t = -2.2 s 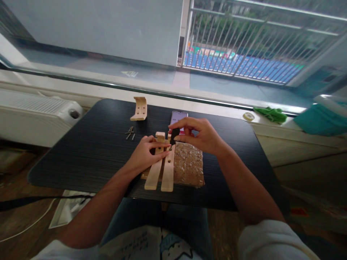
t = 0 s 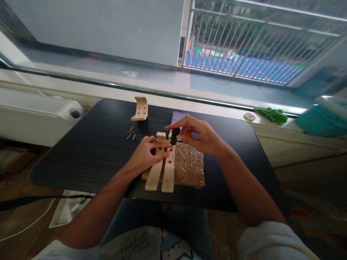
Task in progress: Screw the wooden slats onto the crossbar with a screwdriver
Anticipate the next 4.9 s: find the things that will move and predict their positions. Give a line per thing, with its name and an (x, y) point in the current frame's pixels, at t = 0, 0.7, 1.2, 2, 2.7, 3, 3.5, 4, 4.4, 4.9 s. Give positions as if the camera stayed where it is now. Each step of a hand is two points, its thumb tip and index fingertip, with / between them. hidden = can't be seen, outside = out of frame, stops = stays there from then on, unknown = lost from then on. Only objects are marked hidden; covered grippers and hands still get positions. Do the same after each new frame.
right hand: (177, 137)/(168, 130) (175, 136)/(167, 130) (173, 137)/(170, 130) (171, 137)/(174, 129) (178, 139)/(171, 130) (178, 138)/(169, 129) (175, 139)/(170, 130) (171, 140)/(176, 131) (172, 139)/(180, 131) (173, 137)/(171, 129)

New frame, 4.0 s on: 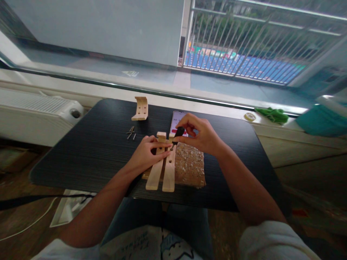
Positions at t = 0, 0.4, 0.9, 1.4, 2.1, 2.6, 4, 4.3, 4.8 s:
right hand: (172, 139)/(177, 131) (172, 138)/(180, 131) (173, 137)/(171, 128) (178, 136)/(171, 128) (176, 138)/(168, 129) (173, 138)/(175, 130) (179, 136)/(172, 129) (178, 137)/(168, 132) (175, 138)/(171, 132)

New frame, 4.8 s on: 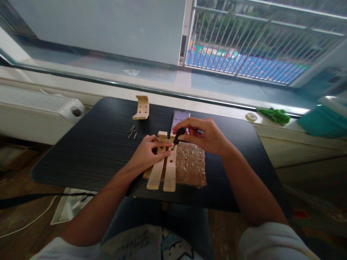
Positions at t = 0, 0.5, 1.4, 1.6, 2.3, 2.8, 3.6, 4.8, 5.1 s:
right hand: (177, 138)/(172, 132) (175, 137)/(177, 129) (173, 136)/(181, 126) (173, 135)/(179, 129) (182, 136)/(179, 129) (177, 138)/(175, 129) (174, 137)/(182, 129) (180, 136)/(172, 128) (179, 136)/(168, 128)

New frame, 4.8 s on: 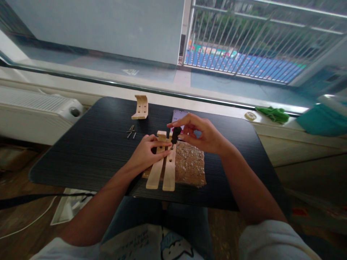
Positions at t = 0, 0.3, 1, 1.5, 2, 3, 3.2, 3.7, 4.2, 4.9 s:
right hand: (178, 136)/(171, 128) (178, 135)/(167, 128) (177, 134)/(168, 127) (174, 136)/(172, 127) (172, 137)/(175, 130) (170, 135)/(176, 129) (172, 136)/(174, 130) (178, 138)/(174, 130) (176, 137)/(170, 128) (171, 138)/(173, 128)

